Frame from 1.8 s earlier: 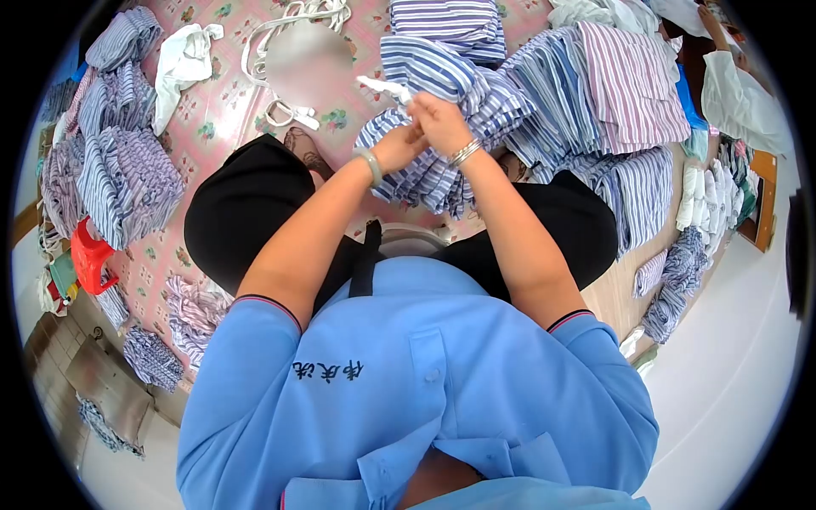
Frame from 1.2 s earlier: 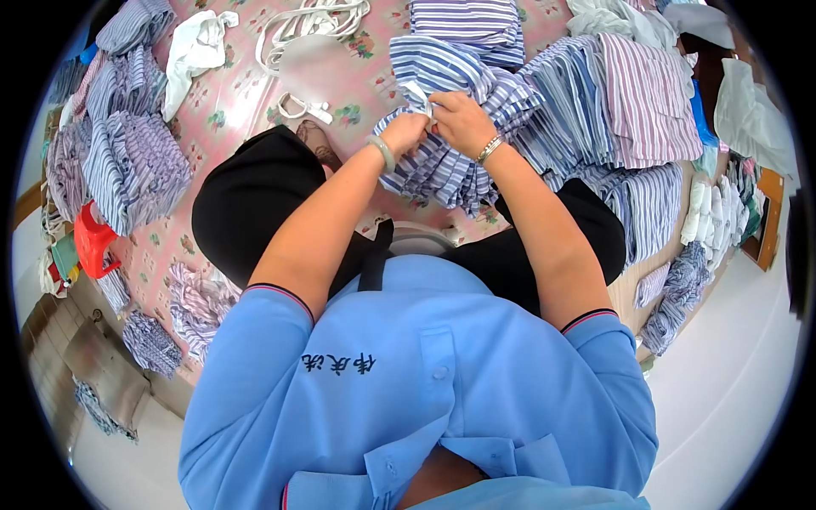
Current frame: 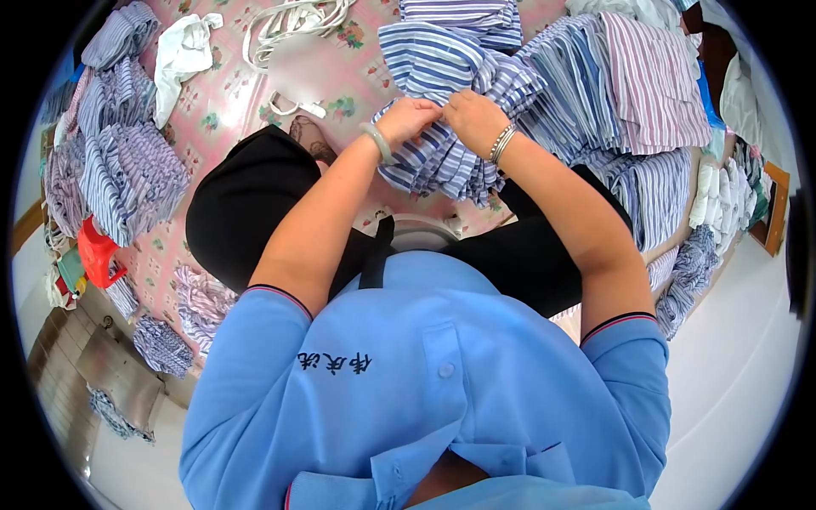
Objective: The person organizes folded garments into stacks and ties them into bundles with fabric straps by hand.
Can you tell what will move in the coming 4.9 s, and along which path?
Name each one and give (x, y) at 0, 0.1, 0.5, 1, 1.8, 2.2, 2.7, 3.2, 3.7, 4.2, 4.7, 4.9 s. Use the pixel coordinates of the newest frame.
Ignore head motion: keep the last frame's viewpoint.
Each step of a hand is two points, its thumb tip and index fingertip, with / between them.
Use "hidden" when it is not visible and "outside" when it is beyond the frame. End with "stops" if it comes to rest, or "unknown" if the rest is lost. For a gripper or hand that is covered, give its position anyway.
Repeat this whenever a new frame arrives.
bundle of blue striped garments: (453, 108) (455, 107) (451, 109) (445, 101) (447, 78) (762, 290) (612, 506) (732, 441) hidden hidden hidden hidden
white fabric strap: (441, 111) (448, 113) (445, 113) (439, 112) (422, 106) (652, 374) hidden hidden hidden hidden hidden hidden
left hand: (441, 109)/(443, 119) (441, 109)/(437, 113) (428, 112)/(415, 113) (392, 85)/(375, 93) (342, 67)/(353, 64) (743, 398)/(774, 292) outside (617, 359)/(664, 344) (444, 200)/(483, 147) outside (273, 55)/(270, 54) (282, 42)/(280, 35)
right hand: (453, 119)/(454, 115) (465, 120)/(464, 116) (473, 121)/(477, 116) (502, 129)/(512, 130) (521, 80)/(493, 77) (694, 368)/(726, 304) (641, 475)/(640, 474) (738, 382)/(747, 376) (651, 276)/(654, 238) (543, 86)/(535, 79) (495, 65)/(492, 54) (488, 45)/(485, 33)

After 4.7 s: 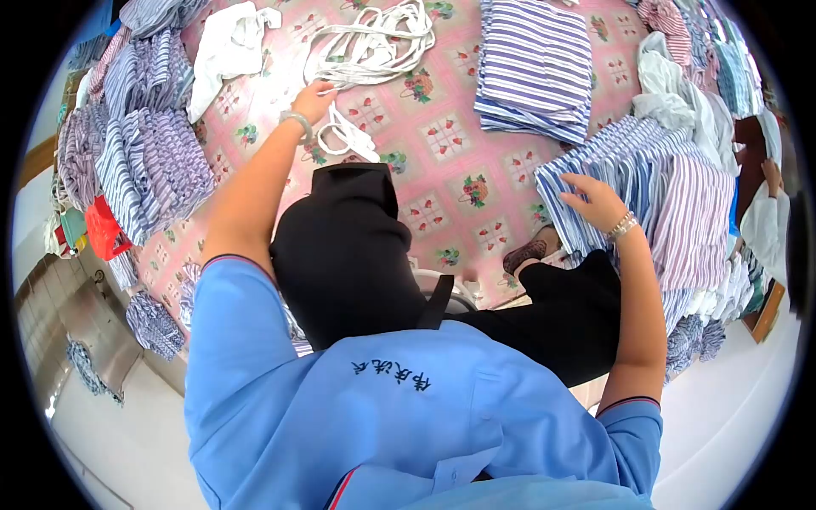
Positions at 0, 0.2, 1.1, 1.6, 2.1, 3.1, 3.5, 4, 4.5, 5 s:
white fabric strap: hidden (348, 67) outside (561, 449) (476, 271) (623, 222) stops
stack of pink and blue striped garments: (686, 214) (686, 214) (686, 214) (686, 214) (686, 214) (686, 214) (675, 214) (691, 229) (696, 222) (701, 229)
left hand: (335, 91)/(331, 86) (346, 75)/(345, 66) outside unknown
right hand: (565, 197)/(564, 179) (566, 175)/(566, 156) (573, 189)/(575, 162) (548, 214)/(531, 194) (637, 284)/(630, 283) (689, 251)/(703, 243) (713, 235)/(723, 234) (700, 244)/(711, 242) (713, 208)/(724, 191) (711, 198)/(716, 190)

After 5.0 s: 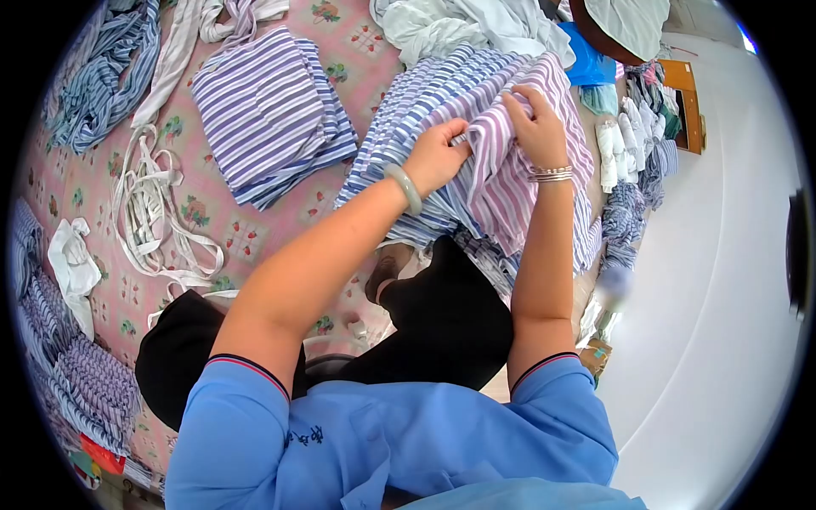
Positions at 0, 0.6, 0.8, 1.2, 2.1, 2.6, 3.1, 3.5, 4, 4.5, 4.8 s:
stack of pink and blue striped garments: (523, 153) (525, 133) (540, 136) (522, 145) (512, 152) (504, 152) (513, 154) (512, 146) stops
left hand: (477, 143)/(482, 137) (479, 139)/(478, 108) (504, 154)/(496, 121) (499, 104)/(495, 113) (509, 156)/(495, 141) (489, 145)/(477, 150) (475, 157)/(479, 138) (445, 134)/(440, 126) (462, 143)/(461, 141) (466, 141)/(464, 145) (475, 146)/(475, 145)
right hand: (516, 104)/(522, 86) (474, 182)/(519, 133) (480, 185)/(525, 138) (518, 198)/(557, 169) (551, 69)/(561, 48) (514, 55)/(537, 62) (497, 111)/(506, 124) (518, 107)/(513, 127) (509, 118)/(498, 129) (521, 121)/(505, 125) (499, 126)/(484, 112)

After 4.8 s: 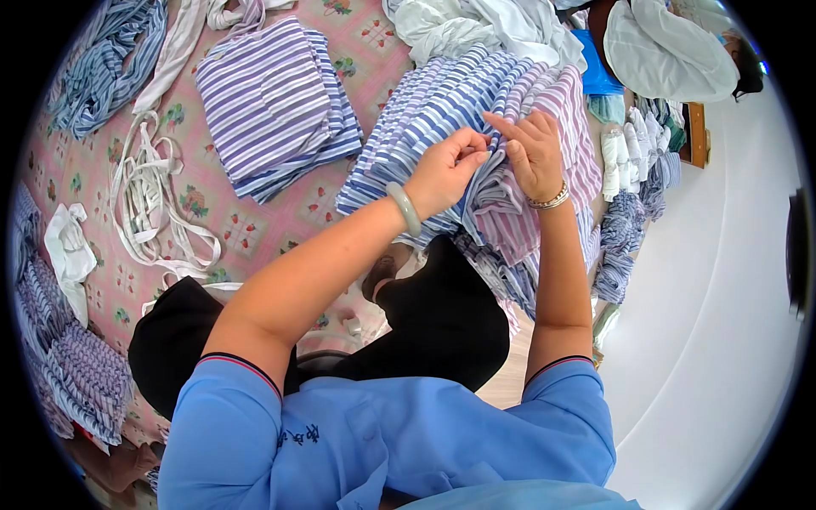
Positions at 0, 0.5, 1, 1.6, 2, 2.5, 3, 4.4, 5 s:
left hand: (485, 153)/(485, 153) (441, 139)/(432, 121) (440, 153)/(433, 140) (466, 165)/(465, 153) (437, 146)/(425, 135) (465, 165)/(453, 159) (464, 168)/(451, 163) (430, 150)/(416, 134) (476, 120)/(468, 102)
right hand: (511, 135)/(496, 120) (517, 134)/(510, 147) (516, 131)/(506, 145) (470, 140)/(473, 139) (481, 144)/(489, 152) (485, 155)/(492, 161) (491, 159)/(490, 158) (450, 162)/(462, 154) (564, 151)/(566, 128)

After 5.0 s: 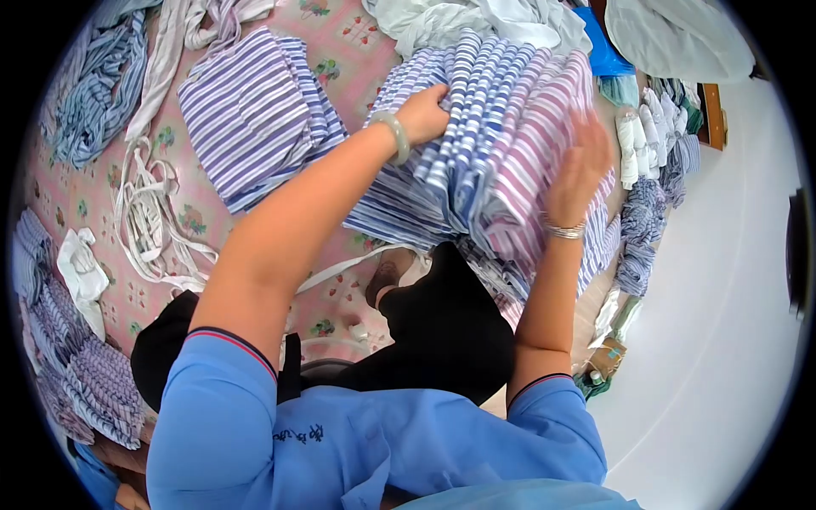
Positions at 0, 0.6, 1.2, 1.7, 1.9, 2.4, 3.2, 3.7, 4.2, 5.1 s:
white fabric strap: (331, 270) (331, 270) (331, 270) (331, 270) (331, 270) (331, 270) (195, 343) (205, 384) (243, 432) (312, 452)
stack of pink and blue striped garments: (507, 143) (518, 159) (514, 237) (312, 381) (285, 377) (282, 335) stops
left hand: (460, 115)/(453, 95) (467, 133)/(487, 141) (411, 174)/(437, 174) (264, 305)/(282, 287) (265, 315)/(276, 298) (237, 319)/(238, 312) (234, 312)/(234, 296) (244, 331)/(242, 324) (254, 357)/(248, 353) (272, 401)/(264, 396)
right hand: (560, 145)/(562, 117) (566, 184)/(580, 162) (564, 297)/(597, 252) (352, 455)/(346, 449) (306, 453)/(294, 443) (300, 354)/(284, 331) (378, 251)/(383, 245) (377, 308)/(374, 297) (320, 269)/(324, 263) (286, 349)/(285, 337)

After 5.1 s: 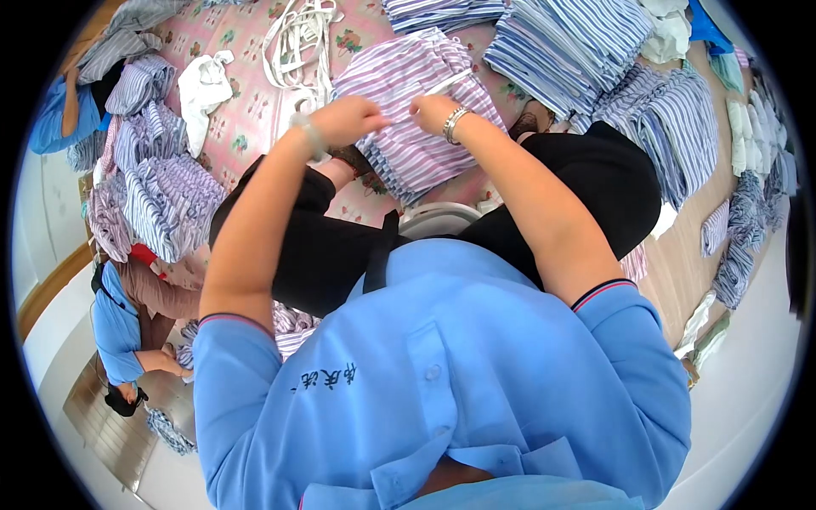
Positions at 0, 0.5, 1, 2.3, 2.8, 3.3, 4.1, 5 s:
white fabric strap: (436, 88) (432, 119) (441, 91) (504, 99) (325, 138) (297, 162) (451, 113) (440, 105)
left hand: (387, 125)/(376, 130) (415, 97)/(403, 107) (385, 109)/(371, 114) (341, 123)/(334, 128) (269, 125)/(263, 133) (197, 214)/(202, 225) (460, 75)/(450, 89) (435, 99)/(428, 106)
right hand: (417, 117)/(418, 112) (429, 133)/(444, 126) (462, 62)/(479, 74) (539, 123)/(549, 132) (425, 121)/(438, 114) (402, 152)/(417, 103) (412, 111)/(410, 121) (426, 109)/(426, 118)

